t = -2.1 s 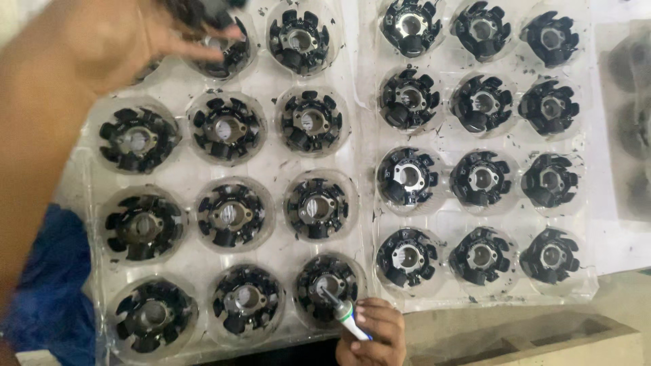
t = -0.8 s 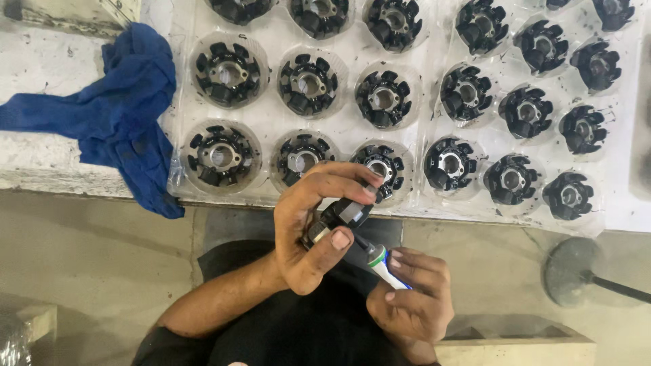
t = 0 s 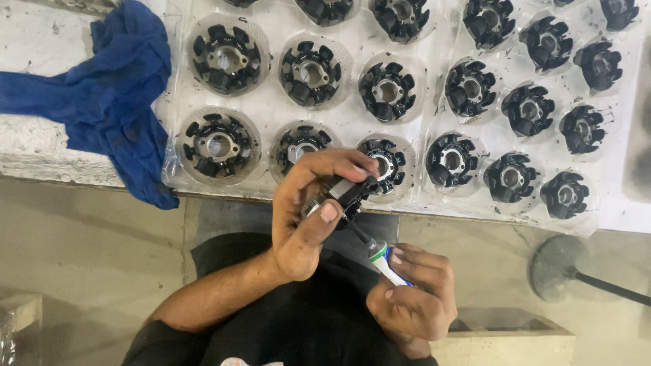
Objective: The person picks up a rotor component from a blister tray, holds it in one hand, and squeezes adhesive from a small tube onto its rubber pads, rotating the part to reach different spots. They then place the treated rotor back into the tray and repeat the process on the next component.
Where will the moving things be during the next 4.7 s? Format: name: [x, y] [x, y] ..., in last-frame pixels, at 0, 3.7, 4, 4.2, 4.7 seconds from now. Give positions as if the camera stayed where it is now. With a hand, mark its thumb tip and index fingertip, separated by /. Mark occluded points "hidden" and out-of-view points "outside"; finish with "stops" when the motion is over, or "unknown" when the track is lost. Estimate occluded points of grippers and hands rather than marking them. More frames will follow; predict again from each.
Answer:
small white adhesive tube with nozzle: [384, 263] [448, 201] [444, 210] [417, 207] [363, 245]
black rotor with metal hub: hidden hidden hidden [324, 42] [296, 185]
left hand: [329, 203]/[349, 178] outside outside [308, 86]/outside [261, 189]/[311, 152]
right hand: [394, 261]/[400, 288] [445, 201]/[451, 222] [435, 213]/[453, 233] [406, 209]/[433, 223] [370, 241]/[386, 264]

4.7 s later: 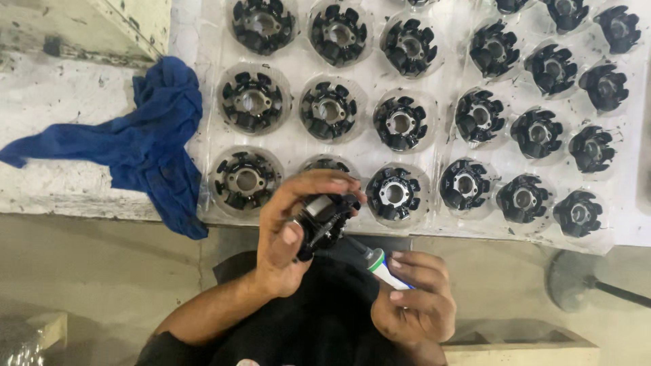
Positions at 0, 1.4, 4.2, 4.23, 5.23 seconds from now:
small white adhesive tube with nozzle: [382, 269] [384, 286] [371, 236] [372, 235] [389, 278]
right hand: [389, 265]/[406, 289] [391, 289]/[402, 311] [370, 237]/[376, 253] [372, 236]/[377, 252] [398, 276]/[407, 299]

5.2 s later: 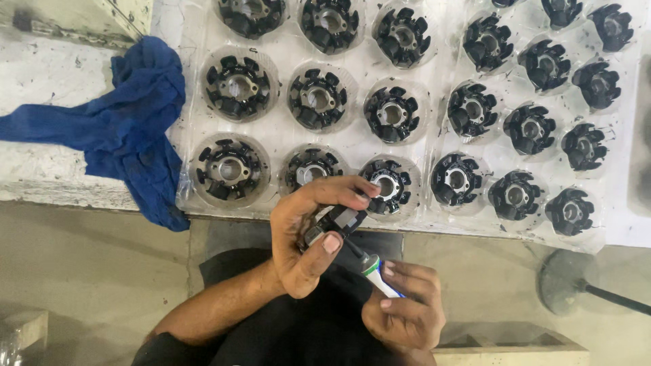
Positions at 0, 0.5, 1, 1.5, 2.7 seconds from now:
small white adhesive tube with nozzle: [376, 274] [381, 277] [381, 274] [385, 270] [391, 235]
black rotor with metal hub: [332, 227] [341, 219] [340, 217] [339, 218] [304, 123]
left hand: [336, 235]/[356, 200] [341, 228]/[360, 198] [326, 211]/[350, 188] [304, 198]/[339, 179] [267, 92]/[307, 86]
right hand: [385, 273]/[394, 296] [392, 278]/[396, 301] [393, 276]/[396, 300] [390, 265]/[398, 293] [383, 248]/[398, 256]

